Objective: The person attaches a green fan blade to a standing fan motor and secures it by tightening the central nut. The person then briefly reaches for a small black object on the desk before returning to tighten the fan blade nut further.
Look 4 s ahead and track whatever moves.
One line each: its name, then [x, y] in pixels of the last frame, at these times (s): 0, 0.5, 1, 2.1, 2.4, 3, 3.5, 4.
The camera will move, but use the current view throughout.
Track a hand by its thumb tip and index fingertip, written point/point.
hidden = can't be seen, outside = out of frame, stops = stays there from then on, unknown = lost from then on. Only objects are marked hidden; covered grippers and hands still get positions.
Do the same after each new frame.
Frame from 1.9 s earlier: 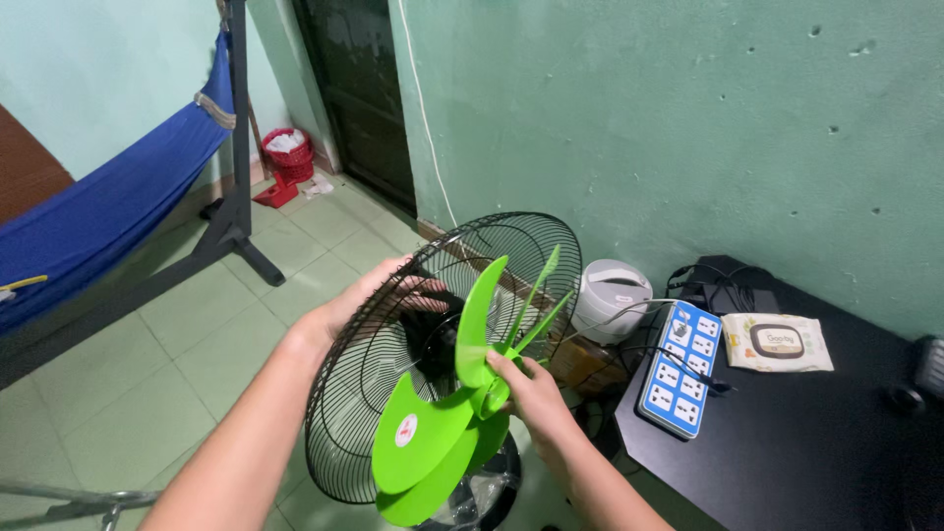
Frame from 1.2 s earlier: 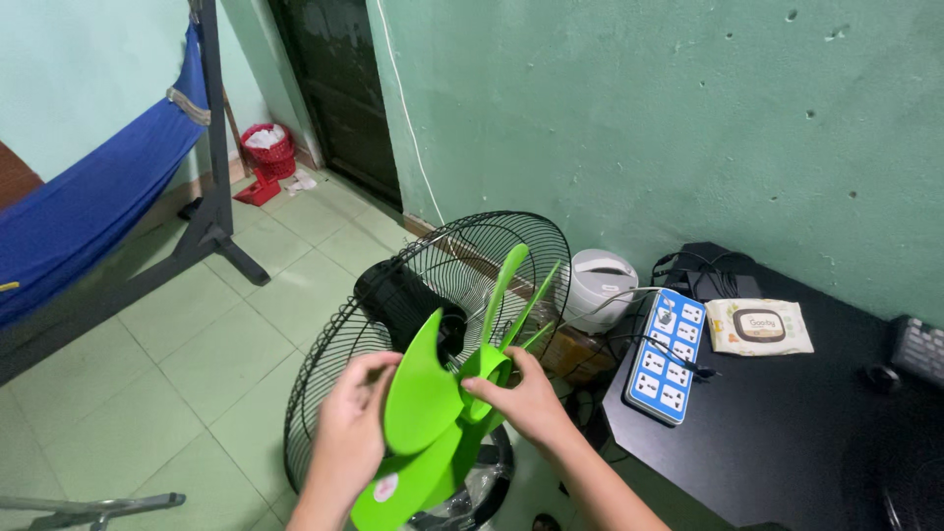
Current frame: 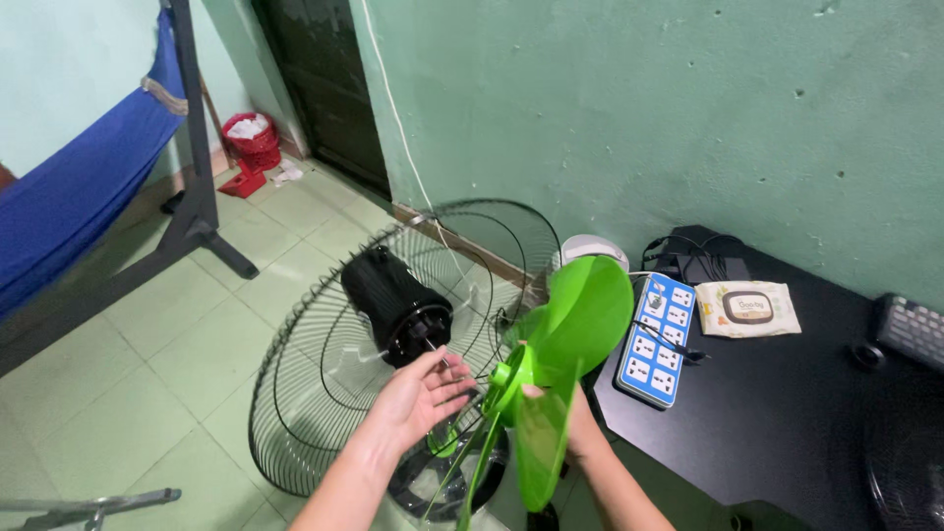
green fan blade: [525, 386] [494, 391] [470, 380] [447, 372] [444, 367] [444, 366] [442, 363] [439, 358]
left hand: [438, 350]/[454, 362] [442, 364]/[455, 367] [438, 352]/[458, 362] [362, 430]/[412, 370] [387, 460]/[419, 375] [377, 439]/[413, 371] [385, 384]/[414, 353] [383, 375]/[398, 352]
right hand: [522, 389]/[525, 348] [501, 396]/[505, 373] [472, 379]/[503, 345] [444, 388]/[491, 334] [435, 393]/[485, 330] [435, 387]/[487, 327] [429, 383]/[479, 321] [427, 380]/[473, 315]

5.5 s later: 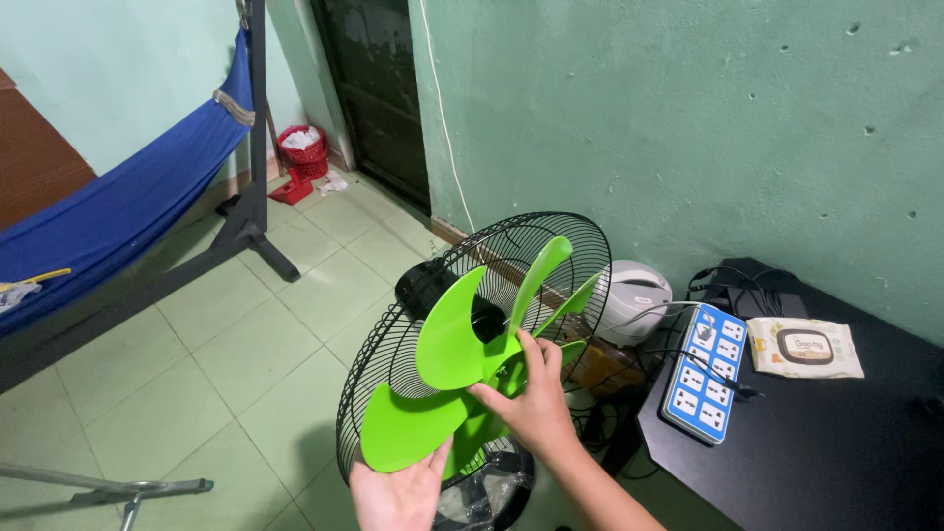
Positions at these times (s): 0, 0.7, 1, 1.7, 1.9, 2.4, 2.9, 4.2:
left hand: [373, 429]/[397, 400] [501, 380]/[516, 375] [492, 375]/[508, 371] [491, 375]/[504, 371] [493, 375]/[504, 373] [492, 370]/[503, 369] stops
right hand: [475, 391]/[521, 328] [553, 356]/[565, 316] [555, 358]/[558, 303] [564, 369]/[567, 353] [559, 370]/[568, 322] [547, 392]/[556, 337] [554, 369]/[568, 319] [536, 387]/[553, 325]

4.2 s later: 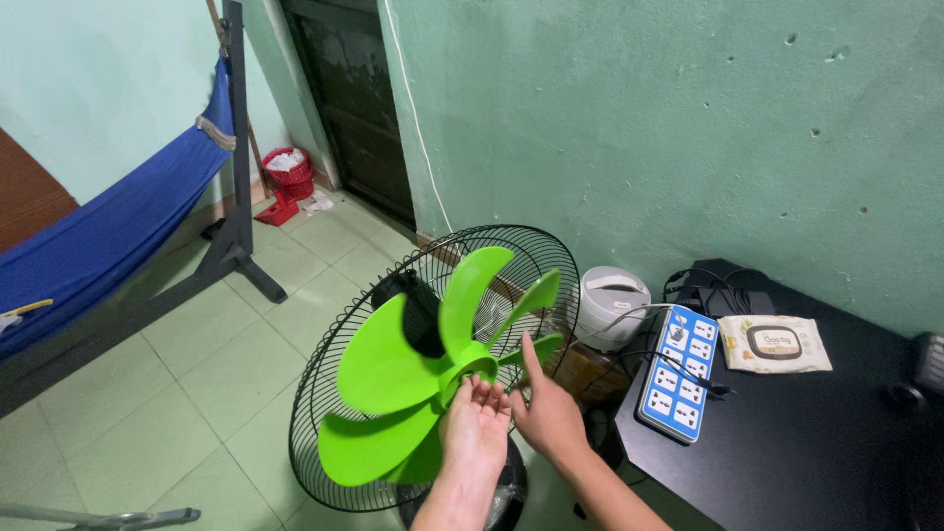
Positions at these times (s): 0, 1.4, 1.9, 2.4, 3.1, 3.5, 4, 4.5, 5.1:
green fan blade: [468, 373] [464, 376] [465, 378] [465, 376] [462, 372] [460, 369] [462, 371] [472, 383] [487, 424]
left hand: [465, 381]/[477, 380] [465, 376]/[477, 377] [464, 377]/[475, 378] [465, 378]/[475, 380] [466, 379]/[480, 376] [467, 380]/[483, 375] [466, 380]/[481, 377] [467, 391]/[476, 393] [527, 420]/[548, 425]
right hand: [513, 395]/[528, 333] [527, 381]/[532, 361] [523, 382]/[531, 352] [524, 385]/[533, 365] [514, 392]/[517, 350] [532, 372]/[543, 344] [517, 391]/[517, 377] [521, 378]/[529, 356] [594, 451]/[616, 408]

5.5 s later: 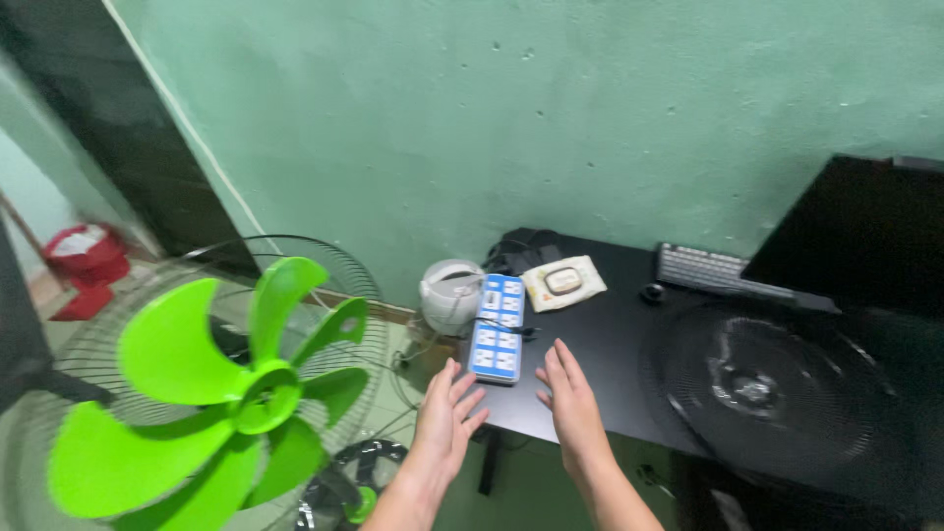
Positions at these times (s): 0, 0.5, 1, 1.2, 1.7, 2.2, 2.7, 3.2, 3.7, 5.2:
black round blade nut: [652, 294] [652, 294] [652, 294] [652, 294] [652, 294] [652, 294] [652, 294] [705, 183] [714, 174] [516, 237]
left hand: [447, 365]/[456, 364] [476, 317]/[482, 324] [532, 259]/[538, 275] [559, 241]/[560, 259] [584, 233]/[584, 252] [586, 231]/[593, 253] [608, 240]/[608, 267] [618, 249]/[626, 269] [638, 252]/[637, 257] [478, 256]/[489, 265]
right hand: [553, 358]/[555, 345] [599, 301]/[587, 317] [645, 254]/[626, 276] [643, 239]/[625, 261] [653, 232]/[641, 248] [638, 233]/[629, 246] [626, 243]/[617, 257] [633, 251]/[626, 260] [642, 256]/[640, 254] [497, 242]/[489, 245]

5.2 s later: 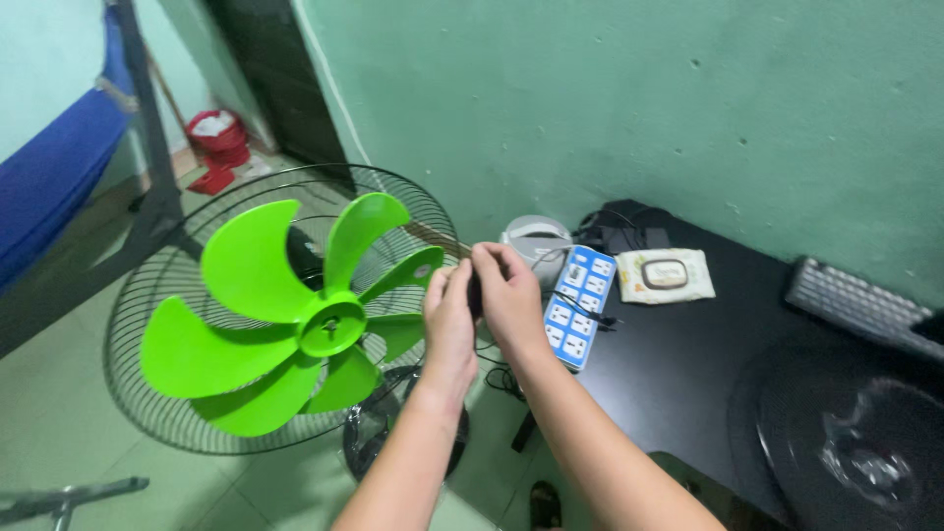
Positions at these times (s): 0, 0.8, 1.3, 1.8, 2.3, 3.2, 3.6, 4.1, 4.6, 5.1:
green fan blade: [327, 324] [327, 324] [327, 324] [327, 324] [166, 382] [145, 388] [142, 390] [148, 387] stops
black round blade nut: [475, 291] [106, 466] [28, 474] [18, 455] [36, 441] [40, 436] outside outside [24, 440] [12, 448]
left hand: [457, 264]/[469, 275] [237, 385]/[243, 388] [240, 398]/[260, 393] [234, 397]/[253, 399] [239, 390]/[258, 385] [221, 394]/[248, 382] [217, 394]/[238, 389] [224, 392]/[241, 387] [224, 392]/[245, 386] [229, 387]/[252, 382]
right hand: [480, 251]/[472, 250] [237, 438]/[261, 383] [252, 414]/[277, 371] [248, 395]/[260, 364] [248, 384]/[266, 350] [245, 381]/[258, 347] [228, 390]/[240, 353] [223, 383]/[248, 351] [226, 381]/[261, 355] [219, 386]/[255, 357]

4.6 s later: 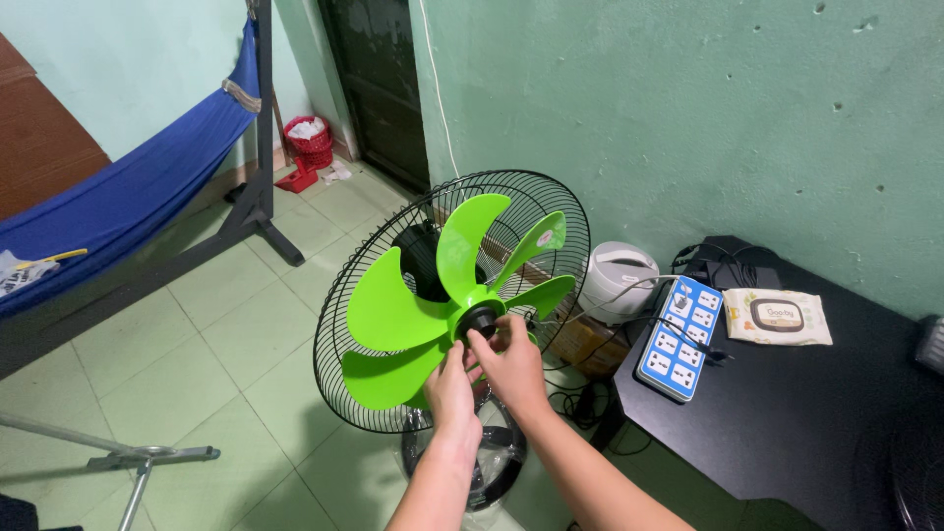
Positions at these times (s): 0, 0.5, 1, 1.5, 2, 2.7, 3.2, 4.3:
left hand: [457, 344]/[468, 345] [459, 342]/[473, 345] [464, 341]/[475, 342] [465, 337]/[478, 341] [464, 333]/[476, 342] [467, 334]/[477, 343] [462, 324]/[482, 337] [460, 321]/[479, 333]
right hand: [473, 335]/[496, 323] [469, 337]/[494, 323] [486, 321]/[485, 339] [476, 332]/[497, 320] [478, 327]/[489, 333] [486, 325]/[488, 342] [474, 344]/[485, 314] [471, 343]/[487, 314]

